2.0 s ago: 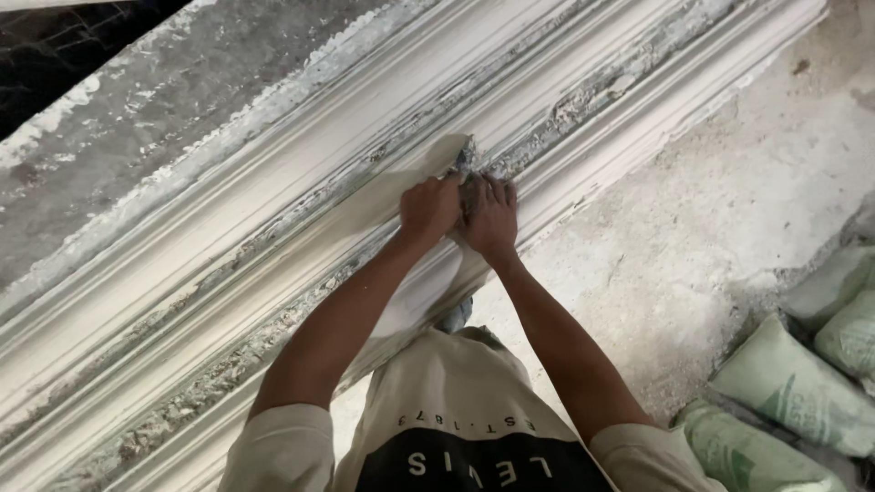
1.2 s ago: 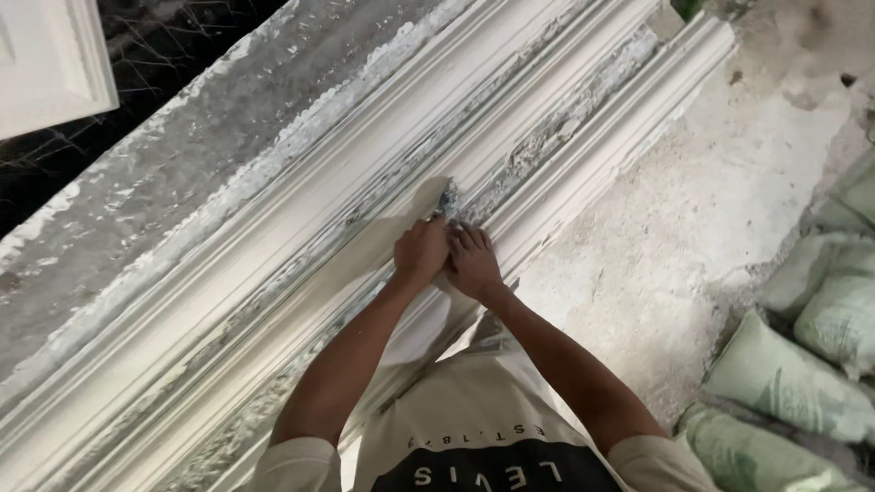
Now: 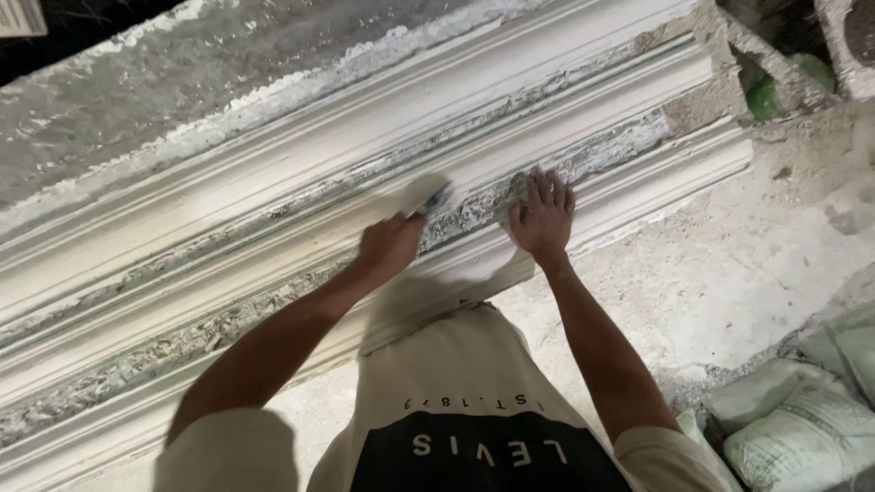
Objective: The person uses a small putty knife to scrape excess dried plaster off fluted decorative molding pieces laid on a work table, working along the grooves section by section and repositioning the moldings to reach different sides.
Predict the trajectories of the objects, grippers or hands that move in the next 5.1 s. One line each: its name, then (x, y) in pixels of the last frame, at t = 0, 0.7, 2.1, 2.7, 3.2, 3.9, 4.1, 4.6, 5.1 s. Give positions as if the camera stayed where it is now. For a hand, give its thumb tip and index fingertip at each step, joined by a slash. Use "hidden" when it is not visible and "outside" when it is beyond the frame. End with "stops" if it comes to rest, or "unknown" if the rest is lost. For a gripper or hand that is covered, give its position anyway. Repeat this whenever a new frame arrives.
small putty knife: (428, 205) (471, 193) (539, 171) (674, 108) (718, 135) (693, 124) (703, 119) (699, 102) (698, 85)
left hand: (407, 237)/(418, 227) (451, 226)/(457, 218) (529, 199)/(531, 189) (669, 128)/(663, 127) (703, 183)/(711, 146) (620, 85)/(599, 56) (612, 87)/(594, 61) (608, 92)/(592, 70) (608, 91)/(591, 69)
right hand: (515, 200)/(528, 173) (512, 201)/(528, 172) (573, 242)/(584, 222) (695, 220)/(705, 200) (692, 167)/(705, 147) (707, 137)/(700, 128) (711, 127)/(702, 115) (711, 113)/(701, 104) (705, 91)/(694, 84)

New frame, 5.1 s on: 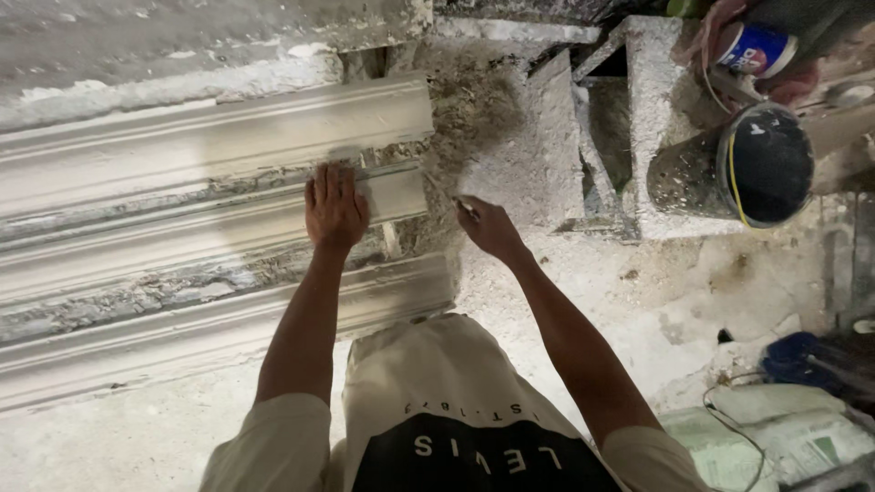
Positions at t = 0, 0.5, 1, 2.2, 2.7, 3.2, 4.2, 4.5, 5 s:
small putty knife: (459, 202) (466, 190) (460, 231) (481, 317) (497, 322) (493, 315) (490, 281) (491, 272) (437, 253)
left hand: (360, 189)/(348, 162) (362, 189)/(350, 161) (371, 192)/(359, 164) (412, 272)/(415, 247) (409, 270)/(412, 246) (409, 271)/(412, 247) (411, 270)/(411, 242) (412, 270)/(411, 241) (399, 264)/(396, 237)
right hand: (460, 211)/(460, 199) (461, 198)/(464, 184) (469, 247)/(467, 234) (490, 338)/(492, 325) (498, 339)/(503, 324) (493, 327)/(498, 313) (489, 291)/(491, 282) (494, 285)/(498, 278) (442, 263)/(451, 254)

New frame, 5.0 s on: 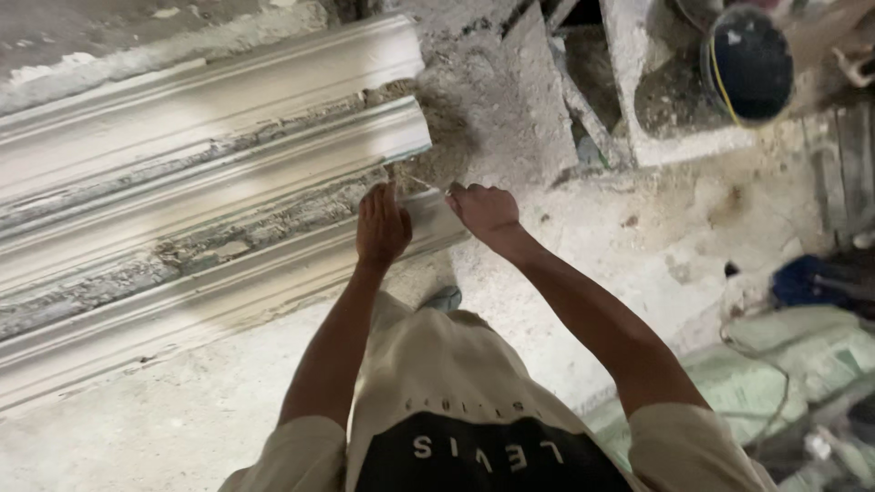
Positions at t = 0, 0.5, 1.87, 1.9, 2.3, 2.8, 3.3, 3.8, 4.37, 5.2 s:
small putty knife: (436, 189) (434, 195) (512, 173) (510, 180) (474, 227) (405, 241) (116, 466) outside outside outside
left hand: (401, 206)/(393, 178) (399, 204)/(391, 181) (399, 204)/(393, 187) (399, 204)/(392, 187) (398, 201)/(389, 180) (406, 273)/(407, 261) (135, 473)/(148, 458) outside outside outside
right hand: (442, 197)/(450, 190) (450, 205)/(443, 190) (503, 202)/(498, 199) (499, 210)/(494, 209) (478, 254)/(481, 252) (408, 262)/(401, 260) (199, 451)/(187, 437) (74, 483)/(101, 467) outside outside

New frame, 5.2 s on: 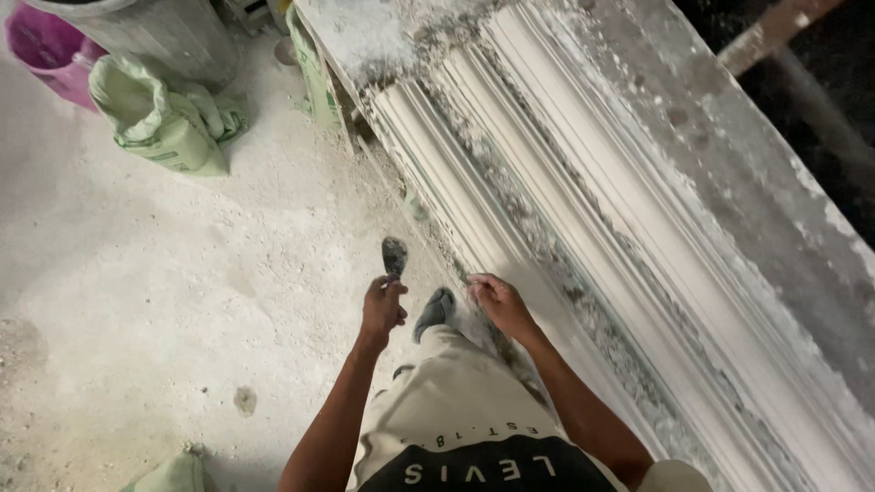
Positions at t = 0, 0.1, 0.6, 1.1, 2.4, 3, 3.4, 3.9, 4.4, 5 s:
small putty knife: (392, 265) (398, 250) (363, 175) (367, 136) (351, 126) (405, 124) (427, 155) (448, 175) (457, 184) (441, 148)
left hand: (399, 279)/(397, 275) (403, 267)/(402, 263) (370, 183)/(373, 184) (374, 139)/(378, 147) (344, 138)/(346, 136) (401, 135)/(392, 141) (424, 169)/(424, 186) (428, 180)/(436, 151) (443, 187)/(447, 183) (431, 153)/(434, 148)
right hand: (473, 284)/(465, 275) (466, 253)/(457, 247) (451, 197)/(445, 193) (431, 181)/(449, 158) (422, 186)/(446, 162) (419, 179)/(443, 154) (411, 185)/(431, 166) (445, 191)/(455, 177) (456, 196)/(459, 181) (444, 164)/(448, 146)

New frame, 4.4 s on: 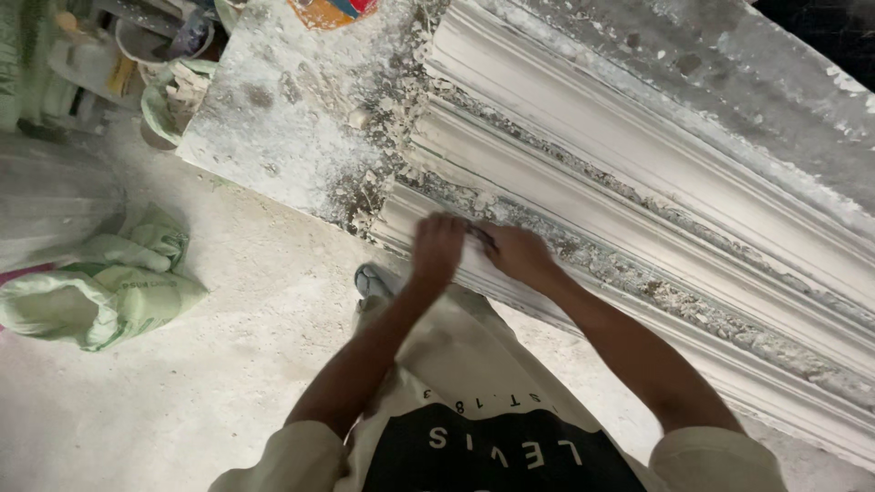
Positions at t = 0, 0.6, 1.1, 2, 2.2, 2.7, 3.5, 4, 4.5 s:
small putty knife: (474, 232) (439, 208) (443, 190) (287, 259) (287, 257) (392, 214) (433, 215) (470, 236) (521, 265)
left hand: (455, 233)/(455, 225) (427, 211)/(425, 202) (412, 198)/(408, 167) (306, 279)/(310, 280) (305, 280)/(305, 276) (394, 245)/(388, 232) (391, 198)/(413, 199) (433, 213)/(454, 220) (488, 244)/(504, 248)
right hand: (483, 248)/(474, 227) (453, 224)/(443, 200) (448, 203)/(443, 177) (373, 235)/(376, 233) (367, 238)/(360, 233) (508, 264)/(511, 243) (557, 308)/(612, 315) (555, 316)/(610, 328) (550, 317)/(603, 330)

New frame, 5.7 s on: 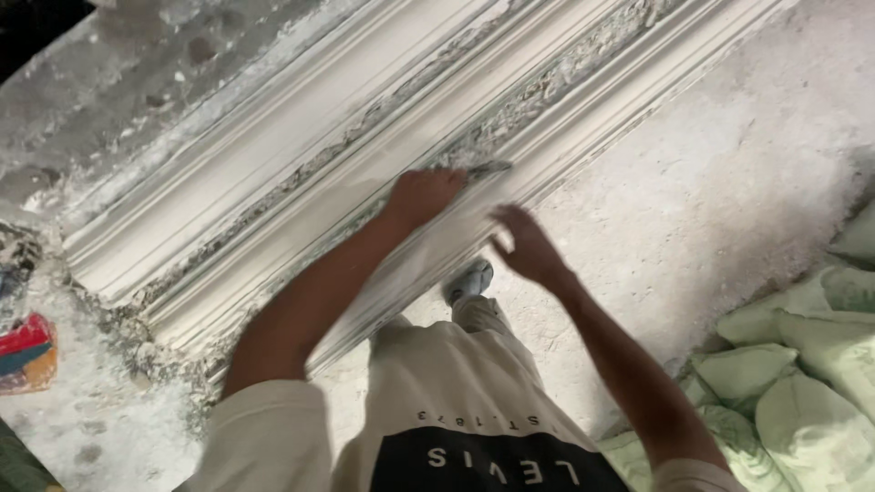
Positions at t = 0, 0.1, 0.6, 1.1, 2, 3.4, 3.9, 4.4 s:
small putty knife: (481, 169) (501, 157) (538, 126) (573, 103) outside outside outside outside
left hand: (453, 190)/(459, 178) (469, 175)/(477, 164) (506, 143)/(515, 125) (537, 121)/(547, 108) outside outside outside outside
right hand: (489, 241)/(489, 215) (518, 218)/(523, 190) (522, 177)/(573, 136) (610, 136)/(623, 108) (713, 54)/(735, 14) outside outside outside

